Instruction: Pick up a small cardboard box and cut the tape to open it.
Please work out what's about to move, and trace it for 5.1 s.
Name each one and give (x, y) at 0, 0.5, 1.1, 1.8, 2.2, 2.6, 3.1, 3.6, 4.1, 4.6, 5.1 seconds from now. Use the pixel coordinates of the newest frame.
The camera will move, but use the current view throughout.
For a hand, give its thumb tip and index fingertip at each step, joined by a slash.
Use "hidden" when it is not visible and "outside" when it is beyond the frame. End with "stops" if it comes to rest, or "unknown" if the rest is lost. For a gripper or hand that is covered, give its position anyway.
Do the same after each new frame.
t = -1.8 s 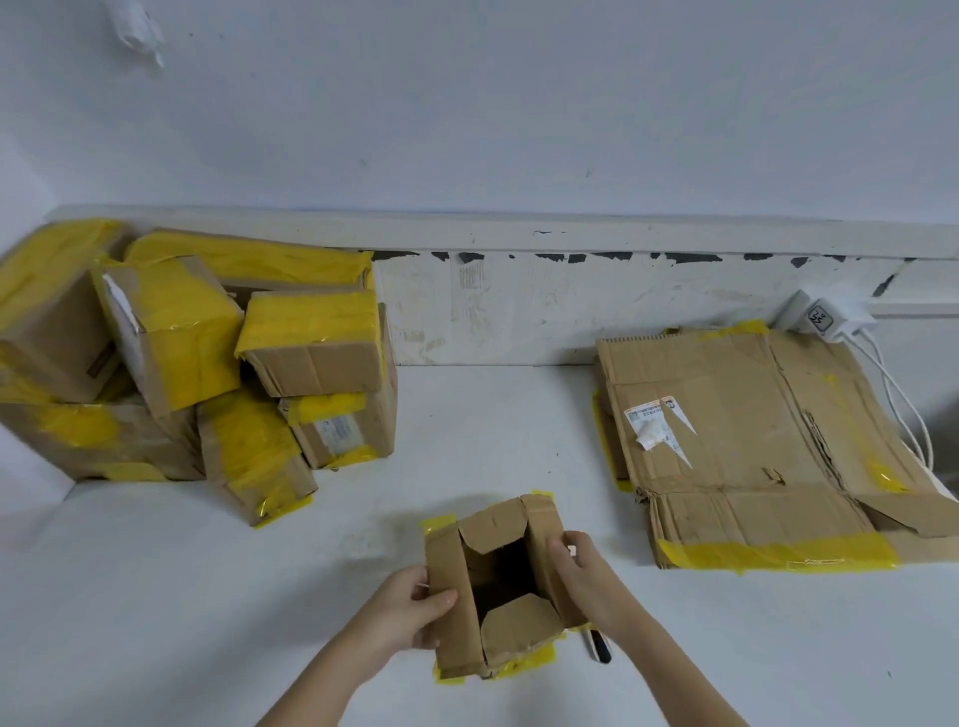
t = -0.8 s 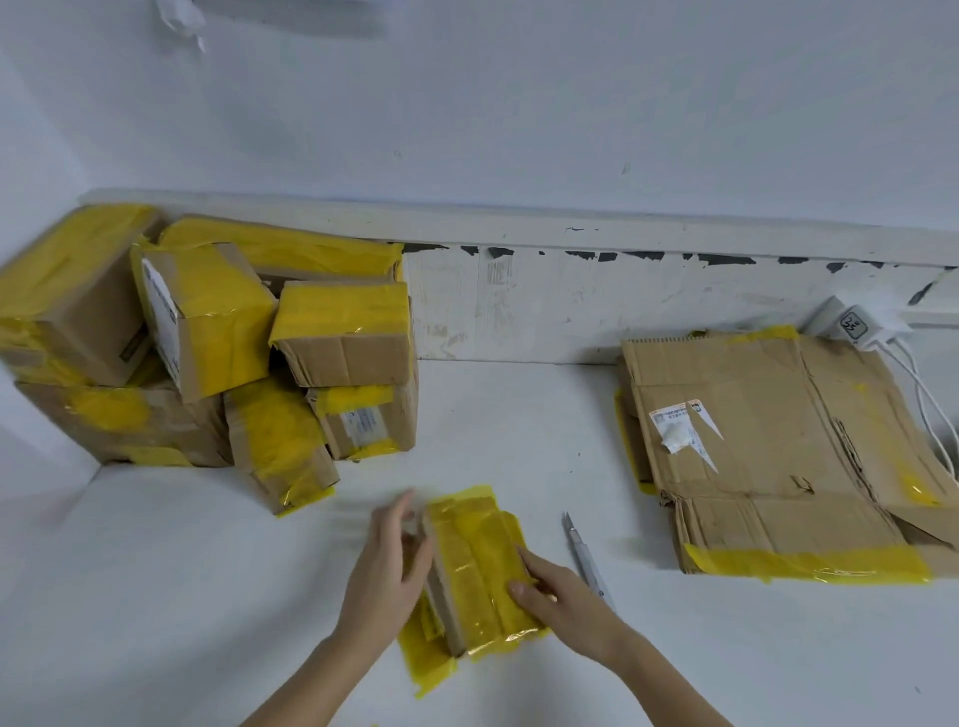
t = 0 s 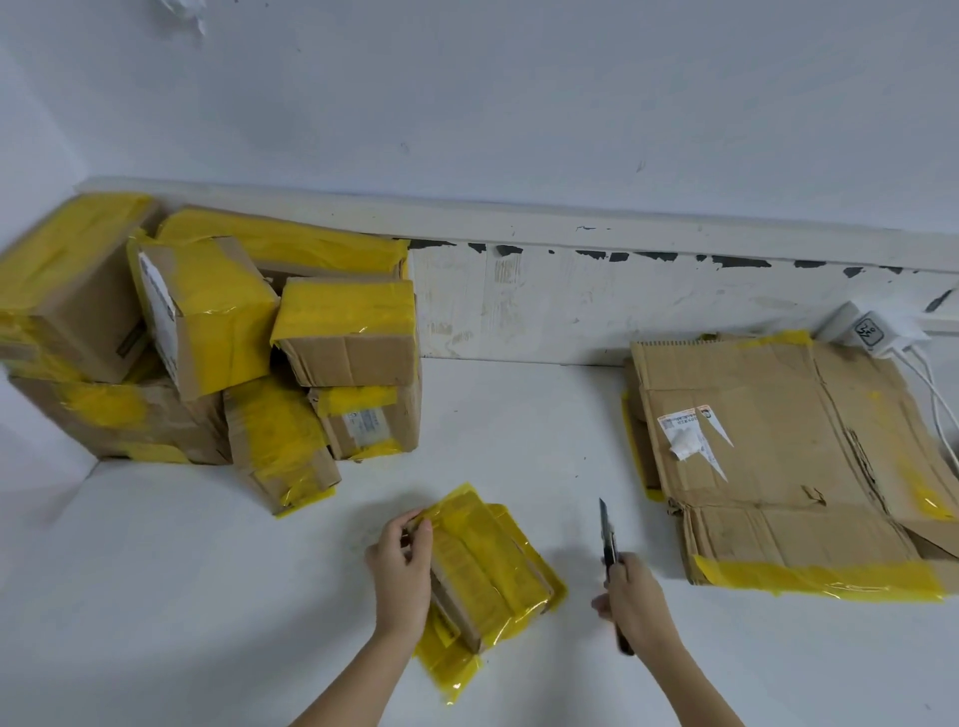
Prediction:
small cardboard box with yellow tape and open flaps: (479, 579) (468, 585) (469, 584) (485, 585) (470, 590) (475, 575) (471, 578) (469, 579) (496, 565) (487, 578) (514, 581)
utility knife: (613, 567) (463, 525) (465, 542) (516, 615) (623, 606) (610, 568) (558, 546) (574, 597) (616, 594) (568, 527) (594, 530)
left hand: (425, 521)/(426, 511) (424, 518)/(430, 522) (426, 520)/(435, 528) (422, 522)/(429, 526) (404, 560)/(414, 489) (450, 541)/(440, 523) (452, 541)/(442, 512) (448, 542)/(438, 508) (463, 547)/(430, 488) (479, 564)/(453, 555) (499, 556)/(491, 518)
right hand: (617, 568)/(603, 575) (503, 537)/(460, 492) (509, 548)/(482, 540) (567, 606)/(524, 589) (627, 611)/(600, 543) (599, 573)/(578, 535) (555, 548)/(531, 530) (571, 604)/(541, 580) (554, 597)/(582, 601) (525, 565)/(554, 539) (595, 537)/(578, 510)

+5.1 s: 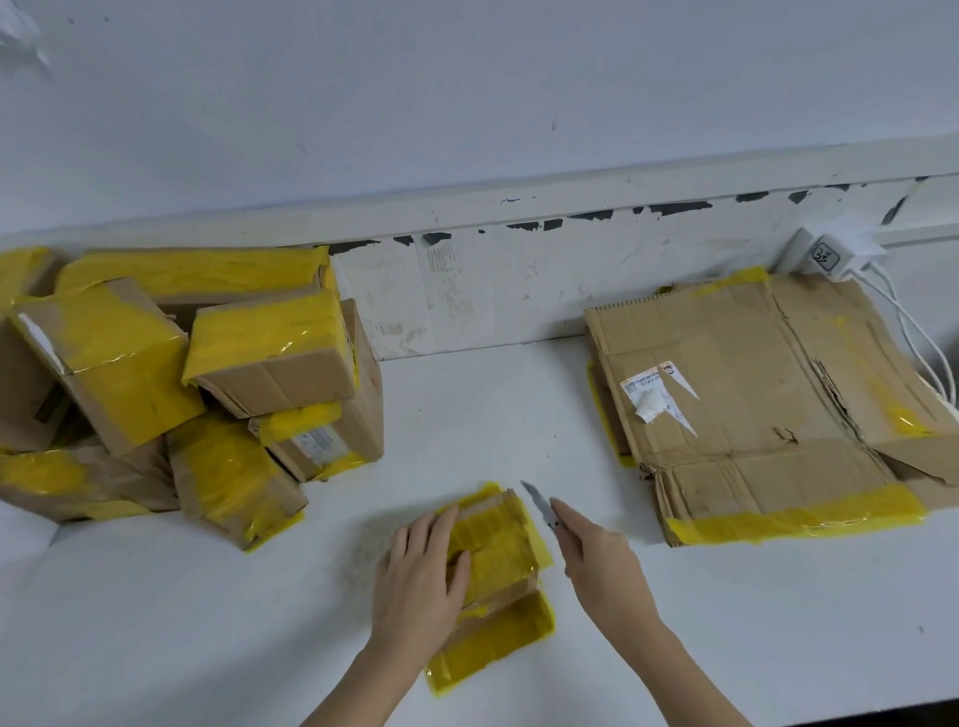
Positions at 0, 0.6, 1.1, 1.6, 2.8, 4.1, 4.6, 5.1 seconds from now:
small cardboard box with yellow tape and open flaps: (485, 577) (487, 580) (487, 579) (480, 585) (471, 560) (479, 578) (473, 572) (478, 544)
utility knife: (548, 516) (546, 541) (588, 601) (575, 542) (598, 566) stops
left hand: (465, 555)/(456, 517) (463, 551)/(453, 521) (462, 546)/(450, 519) (459, 549)/(424, 526) (462, 535)/(445, 514) (402, 665)/(406, 540) (520, 636)/(461, 548) (434, 593)/(466, 592)
right hand: (560, 519)/(543, 493) (559, 542)/(540, 523) (602, 603)/(575, 572) (601, 632)/(570, 561) (474, 582)/(517, 501) (524, 540)/(524, 519) (525, 580)/(504, 512) (515, 456)/(533, 482)

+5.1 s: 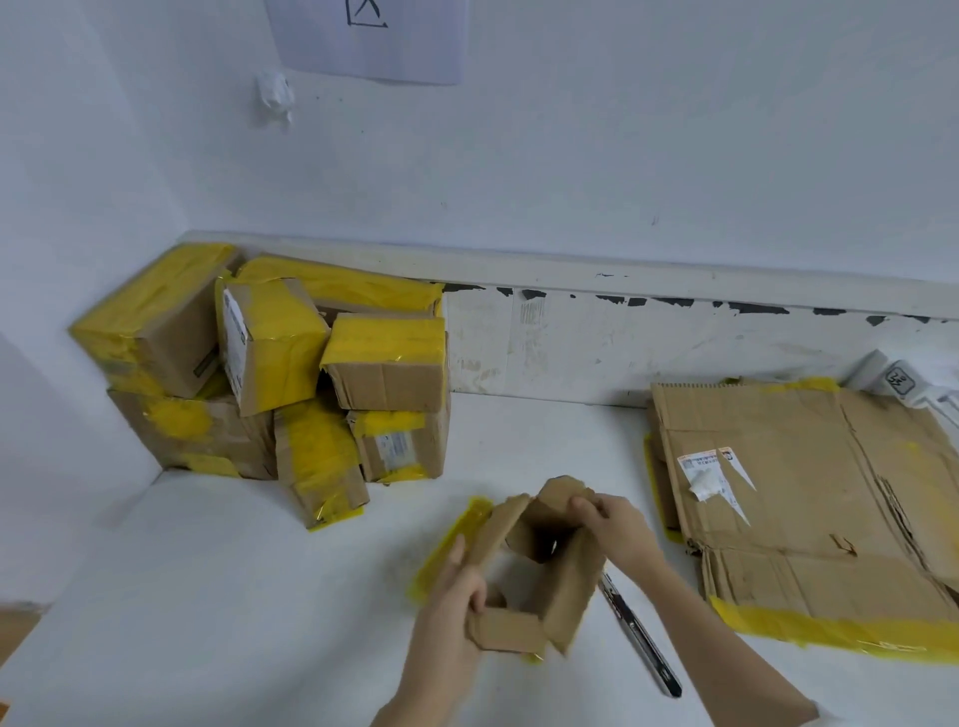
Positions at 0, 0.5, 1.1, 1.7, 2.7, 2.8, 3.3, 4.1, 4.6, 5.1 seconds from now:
small cardboard box with yellow tape and open flaps: (527, 570) (489, 553) (454, 506) (440, 494) (736, 518) (803, 504) (847, 446) (816, 438) (808, 430) (805, 434)
left hand: (480, 604)/(518, 604) (399, 566)/(377, 555) (413, 510)/(422, 510) (428, 492)/(461, 519) (653, 485)/(625, 465) (711, 480)/(666, 435) (696, 460)/(657, 434) (778, 446)/(752, 437) (761, 422)/(738, 401) (434, 387)/(445, 380)
right hand: (572, 500)/(585, 528) (585, 481)/(543, 505) (571, 465)/(541, 473) (527, 458)/(535, 447) (776, 506)/(816, 543) (843, 499)/(864, 514) (866, 454)/(897, 430) (806, 424)/(799, 446) (794, 422)/(804, 398) (626, 401)/(630, 360)

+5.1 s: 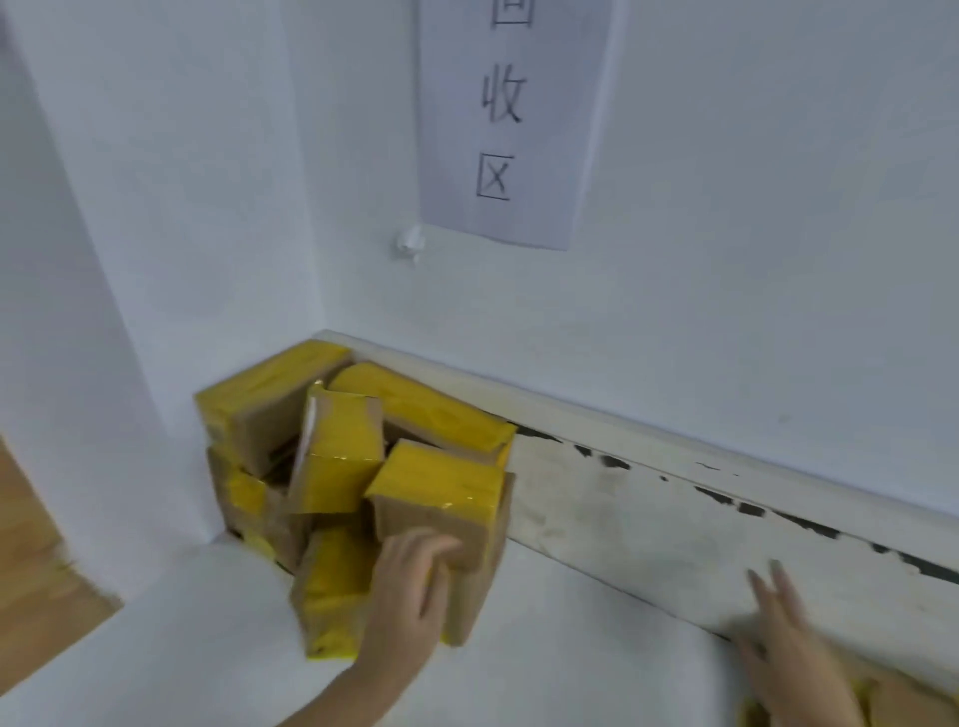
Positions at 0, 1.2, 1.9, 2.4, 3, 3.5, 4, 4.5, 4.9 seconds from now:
small oblong cardboard box with yellow-taped top: (437, 501) outside outside outside outside outside outside outside outside
left hand: (453, 558)/(468, 552) outside outside/(489, 699) outside outside outside outside outside outside
right hand: (718, 643)/(733, 585) outside/(475, 702) outside/(559, 716) outside outside outside/(519, 722) outside outside outside

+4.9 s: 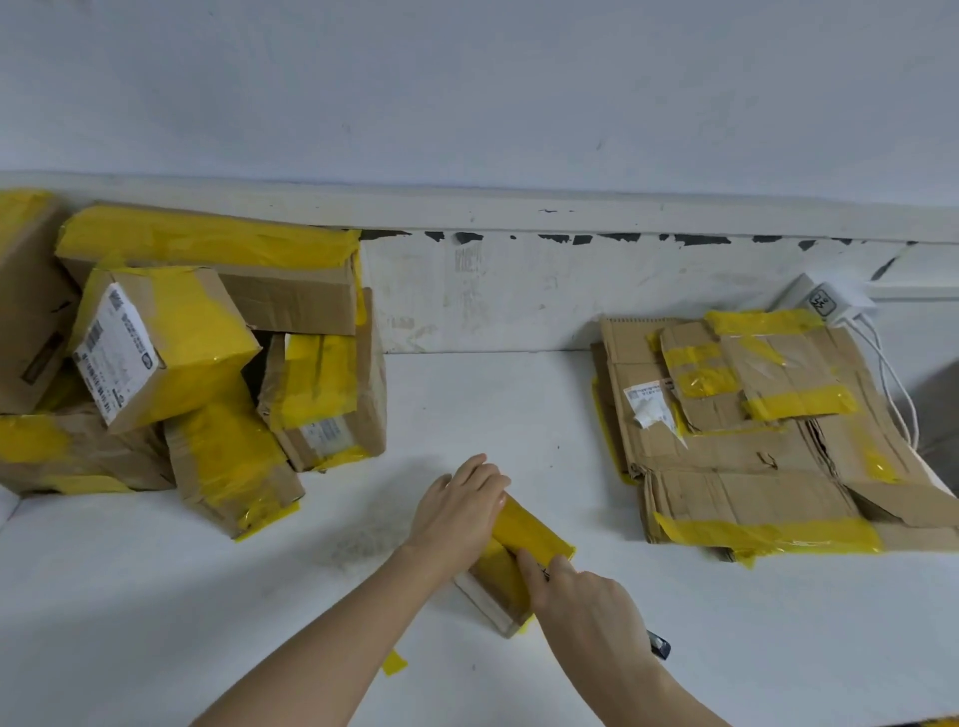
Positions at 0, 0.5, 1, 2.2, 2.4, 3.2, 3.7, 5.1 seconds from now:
utility knife: (590, 603) (587, 606) (599, 536) (586, 563) (589, 572) (637, 619) (593, 580) (560, 558)
small oblong cardboard box with yellow-taped top: (506, 561) (505, 563) (489, 553) (489, 554) (489, 556) (479, 571) (499, 587) (485, 589)
left hand: (501, 483)/(510, 466) (503, 491)/(496, 490) (480, 501)/(470, 519) (478, 498)/(467, 518) (478, 498)/(468, 519) (449, 500)/(447, 511) (497, 541)/(487, 480) (477, 560)/(469, 541)
right hand: (556, 577)/(517, 522) (657, 667)/(601, 600) (585, 538)/(565, 543) (579, 566)/(556, 554) (581, 578)/(559, 556) (607, 620)/(599, 594) (547, 580)/(573, 532) (561, 557)/(546, 567)

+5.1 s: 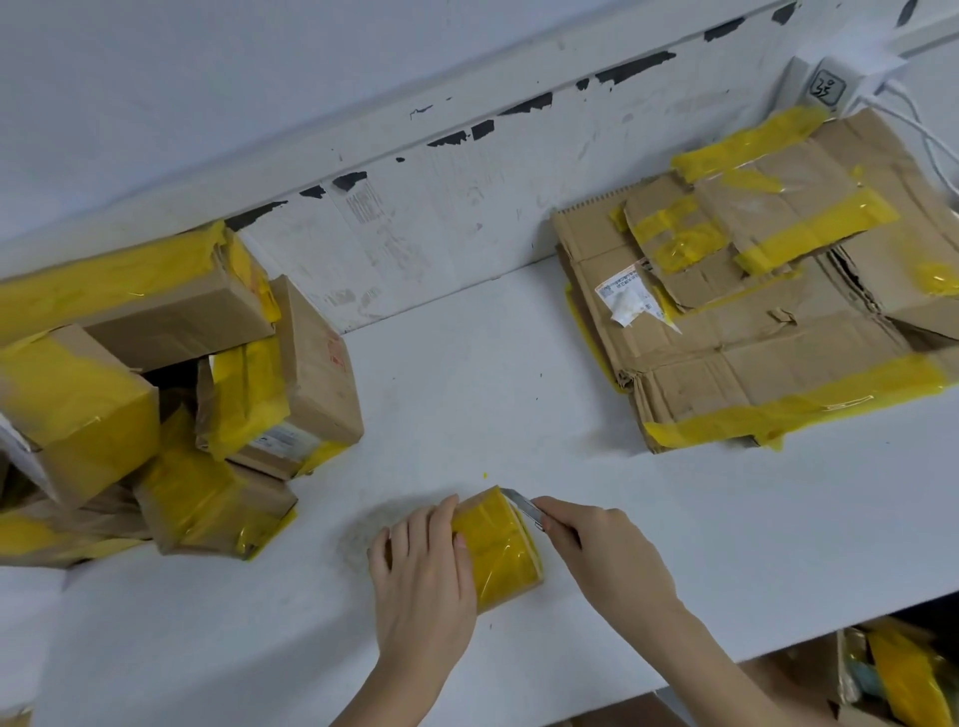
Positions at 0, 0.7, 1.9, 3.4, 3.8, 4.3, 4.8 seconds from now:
utility knife: (532, 513) (547, 541) (550, 476) (517, 481) (517, 481) hidden hidden
small oblong cardboard box with yellow-taped top: (472, 558) (475, 558) (493, 581) (503, 574) (525, 561) (497, 575) (501, 573)
left hand: (452, 533)/(450, 510) (452, 535)/(452, 516) (445, 535)/(401, 501) (469, 533)/(444, 515) (501, 525)/(416, 489) (420, 577)/(355, 523) (533, 642)/(501, 591)
right hand: (542, 506)/(532, 519) (561, 539)/(538, 519) (567, 564)/(560, 528) (520, 519)/(511, 494) (535, 512)/(553, 510) (532, 515)/(541, 458) (552, 559)/(550, 574)

